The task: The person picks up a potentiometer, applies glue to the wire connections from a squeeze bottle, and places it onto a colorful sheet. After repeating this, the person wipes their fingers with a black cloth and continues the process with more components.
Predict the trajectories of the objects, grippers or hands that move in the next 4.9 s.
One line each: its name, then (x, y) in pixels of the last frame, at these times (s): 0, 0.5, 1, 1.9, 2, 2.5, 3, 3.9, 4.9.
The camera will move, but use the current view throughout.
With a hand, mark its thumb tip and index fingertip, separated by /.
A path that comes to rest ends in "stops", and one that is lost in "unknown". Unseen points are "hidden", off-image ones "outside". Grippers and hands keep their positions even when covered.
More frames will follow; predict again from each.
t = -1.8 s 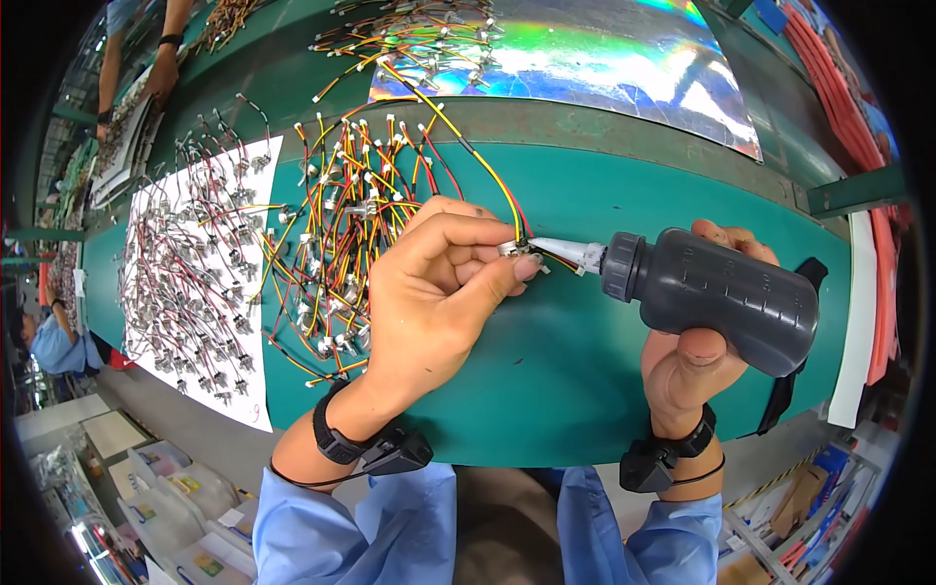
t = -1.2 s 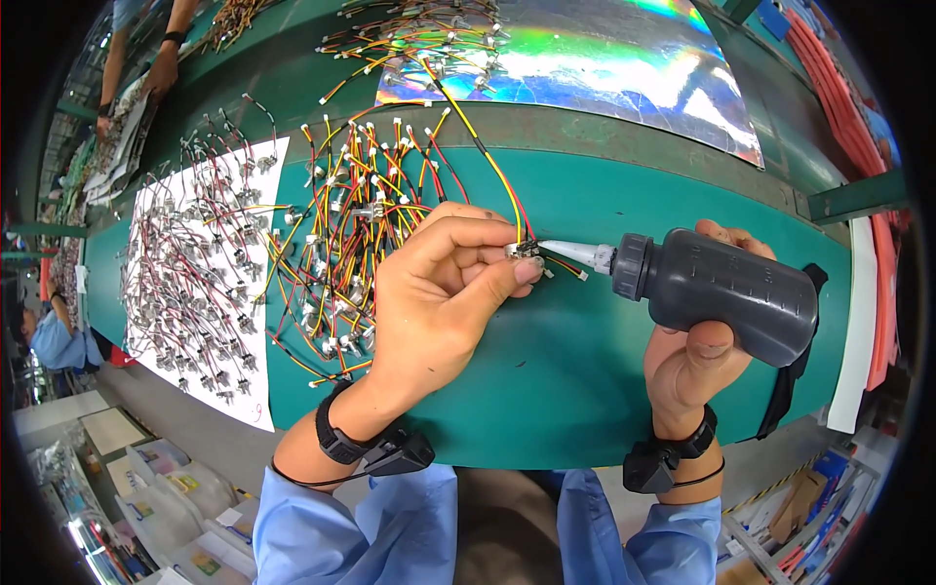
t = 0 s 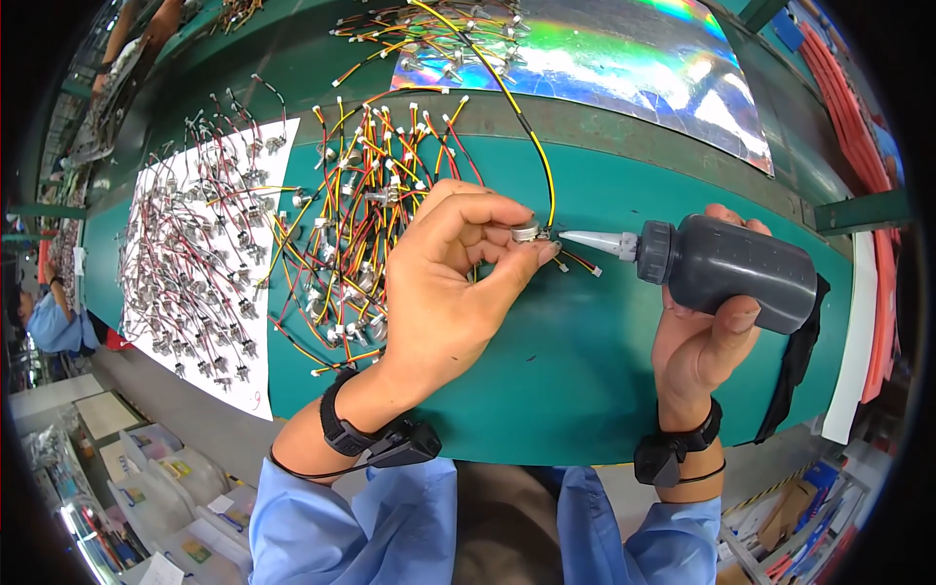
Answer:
dark gray glue squeeze bottle: (717, 269) (714, 267) (702, 195) (720, 193) (716, 197) (723, 194) (714, 195) (730, 183) (726, 183)
potentiometer with colored wires: (531, 233) (531, 235) (502, 224) outside outside outside outside hidden hidden
left hand: (541, 254)/(528, 217) (537, 256)/(529, 221) (518, 243)/(502, 209) outside outside outside outside (469, 295)/(453, 284) (406, 344)/(395, 321)
right hand: (753, 309)/(749, 209) (754, 304)/(740, 204) (746, 193)/(707, 169) (747, 197)/(717, 191) (743, 199)/(710, 187) (755, 201)/(714, 178) (743, 198)/(715, 184) (763, 186)/(740, 176) (760, 185)/(736, 178)

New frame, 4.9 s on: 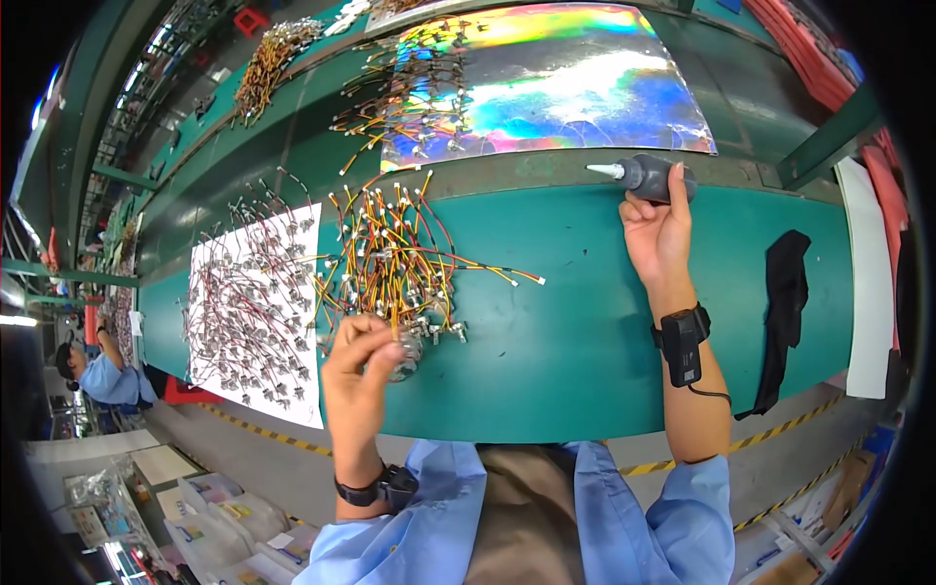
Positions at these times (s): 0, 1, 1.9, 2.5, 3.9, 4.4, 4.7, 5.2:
dark gray glue squeeze bottle: (649, 178) (651, 175) (642, 179) (641, 177) (654, 171) (656, 180) (678, 187) (686, 188)
potentiometer with colored wires: hidden hidden hidden hidden (480, 219) (499, 226) (480, 217) (459, 211)
left hand: (404, 349)/(396, 335) (466, 308)/(459, 291) (475, 325)/(488, 296) (364, 307)/(361, 294) (483, 223)/(479, 209) (501, 234)/(494, 216) (481, 227)/(479, 212) (456, 220)/(460, 207)
right hand: (682, 168)/(657, 171) (681, 164)/(658, 164) (670, 169)/(646, 179) (662, 167)/(641, 182) (707, 161)/(654, 129) (701, 179)/(659, 160) (713, 185)/(677, 169) (727, 190)/(692, 173)

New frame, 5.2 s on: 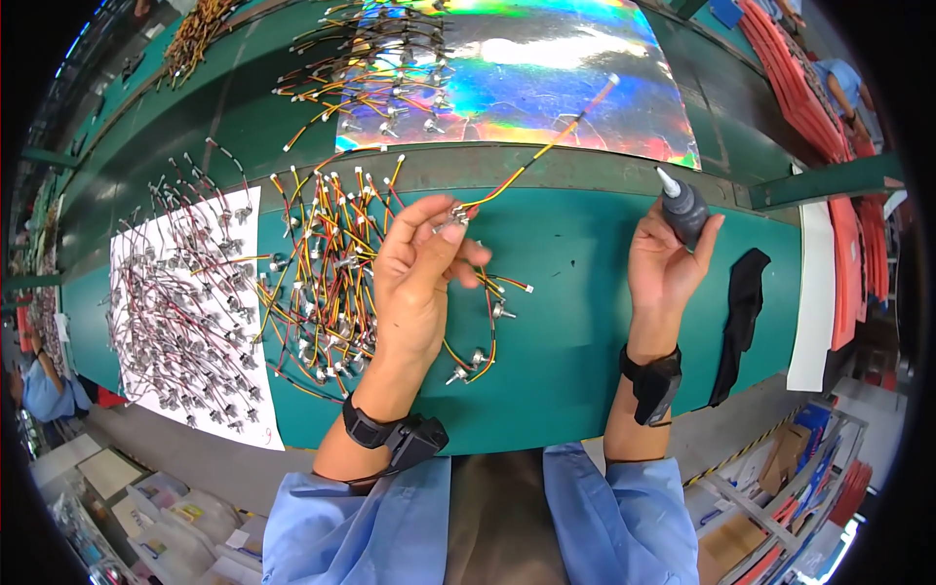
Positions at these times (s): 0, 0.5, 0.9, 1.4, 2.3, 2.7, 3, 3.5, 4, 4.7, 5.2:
dark gray glue squeeze bottle: (683, 211) (668, 236) (665, 262) (644, 288) (649, 286) (649, 283) (650, 280) (652, 277) (636, 207) (626, 208) (632, 216)
potentiometer with colored wires: (455, 216) (479, 226) (491, 237) (498, 244) (501, 246) (501, 248) (502, 247) (504, 249) (502, 240) outside outside
left hand: (452, 229)/(454, 211) (475, 233)/(480, 211) (493, 246)/(492, 223) (500, 257)/(495, 231) (503, 260)/(498, 236) (502, 259)/(499, 237) (503, 260)/(502, 235) (505, 263)/(499, 236) (502, 259)/(493, 232) outside outside
right hand: (724, 222)/(692, 197) (720, 259)/(678, 201) (687, 303)/(694, 206) (641, 375)/(681, 242) (628, 343)/(689, 240) (633, 331)/(686, 237) (635, 327)/(687, 234) (641, 320)/(688, 231) (677, 204)/(640, 188) (657, 204)/(628, 194) (665, 216)/(630, 198)

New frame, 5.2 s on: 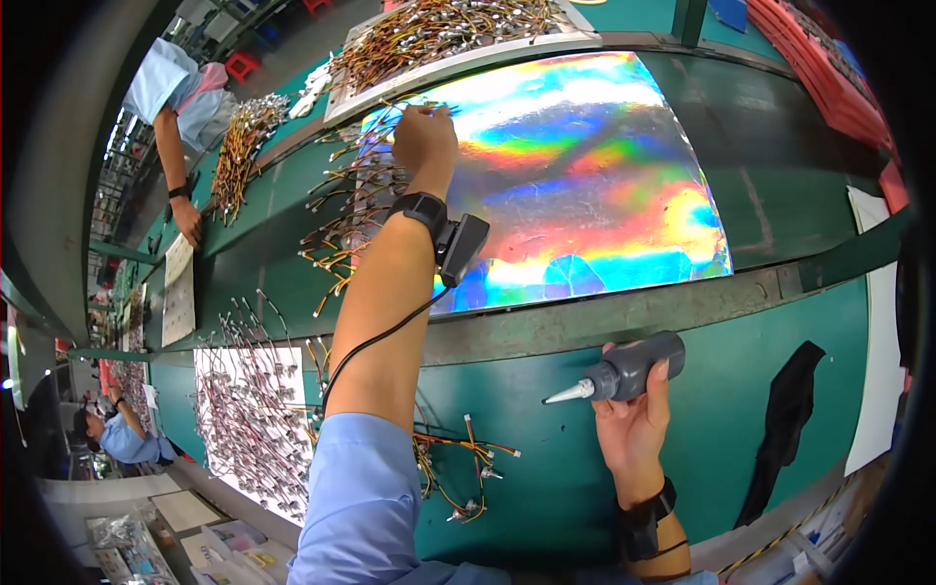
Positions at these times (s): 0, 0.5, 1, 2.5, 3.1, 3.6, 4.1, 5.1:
dark gray glue squeeze bottle: (632, 367) (635, 359) (632, 349) (635, 361) (584, 485) (567, 493) (567, 491) (575, 486)
potentiometer with colored wires: (456, 515) (456, 515) (456, 515) (372, 461) (457, 429) (466, 441) (466, 442) hidden
left hand: (441, 107)/(429, 119) (367, 100)/(364, 109) (312, 461)/(314, 443) (364, 474)/(359, 450) (451, 443)/(447, 430) (457, 454)/(452, 440) (457, 454)/(453, 440) unknown
right hand: (669, 362)/(633, 343) (668, 350)/(633, 336) (670, 338)/(639, 342) (675, 352)/(641, 348) (575, 533)/(624, 418) (546, 540)/(610, 427) (547, 535)/(609, 426) (553, 528)/(617, 420)

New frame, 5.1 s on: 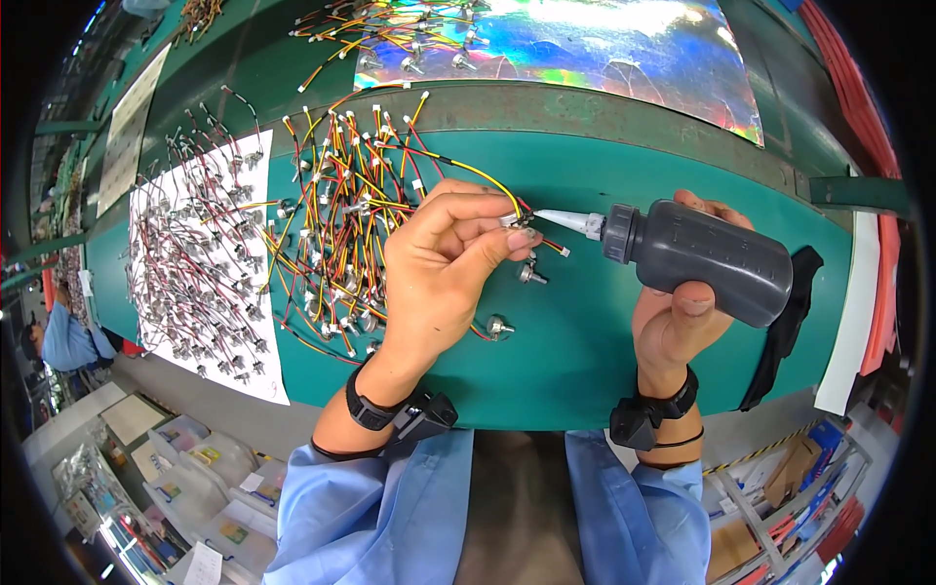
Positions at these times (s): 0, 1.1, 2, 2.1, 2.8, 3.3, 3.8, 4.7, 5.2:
dark gray glue squeeze bottle: (698, 257) (693, 175) (692, 173) (694, 171) (702, 164) (700, 163) (700, 165) (717, 209) (705, 261)
potentiometer with colored wires: (497, 326) (497, 326) (497, 326) (497, 326) (497, 326) (484, 313) (456, 390) (502, 201) (519, 217)
right hand: (699, 301)/(725, 193) (726, 177)/(697, 173) (719, 170)/(695, 165) (725, 163)/(703, 160) (736, 162)/(711, 160) (735, 161)/(710, 157) (736, 168)/(709, 164) (765, 235)/(727, 172) (716, 317)/(733, 195)

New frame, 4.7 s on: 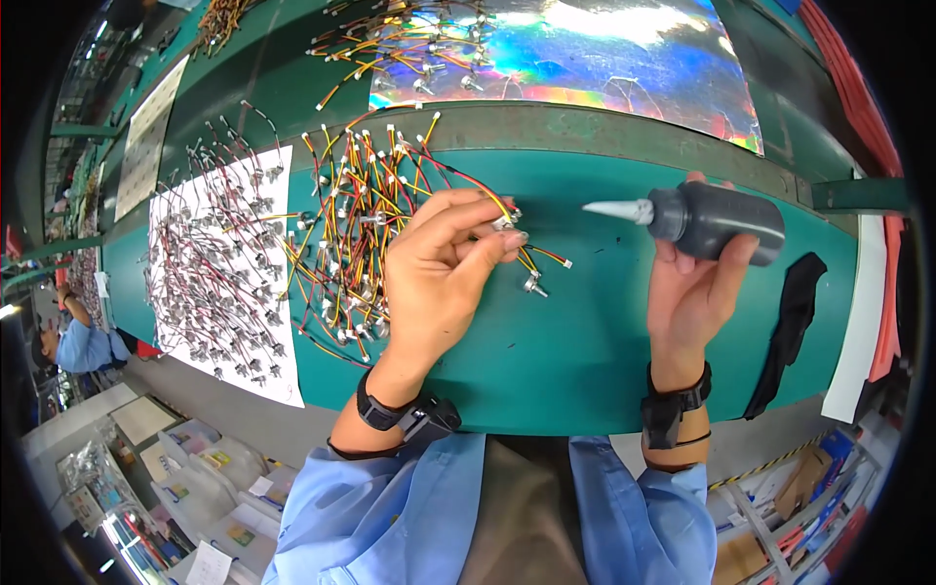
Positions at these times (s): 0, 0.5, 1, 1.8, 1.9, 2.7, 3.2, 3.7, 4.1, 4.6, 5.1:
dark gray glue squeeze bottle: (711, 222) (694, 273) (693, 269) (691, 263) (694, 262) (681, 196) (686, 188) (689, 193) (688, 186) stops
potentiometer with colored wires: (506, 221) (521, 235) (522, 236) (522, 237) (523, 237) (515, 238) outside outside outside hidden hidden
left hand: (503, 238)/(504, 211) (519, 249)/(521, 221) (521, 250)/(522, 222) (515, 251)/(519, 226) (518, 252)/(517, 222) (514, 255)/(504, 224) outside outside outside (380, 195)/(374, 165) (527, 302)/(512, 268)
right hand: (757, 246)/(720, 186) (702, 325)/(723, 209) unknown

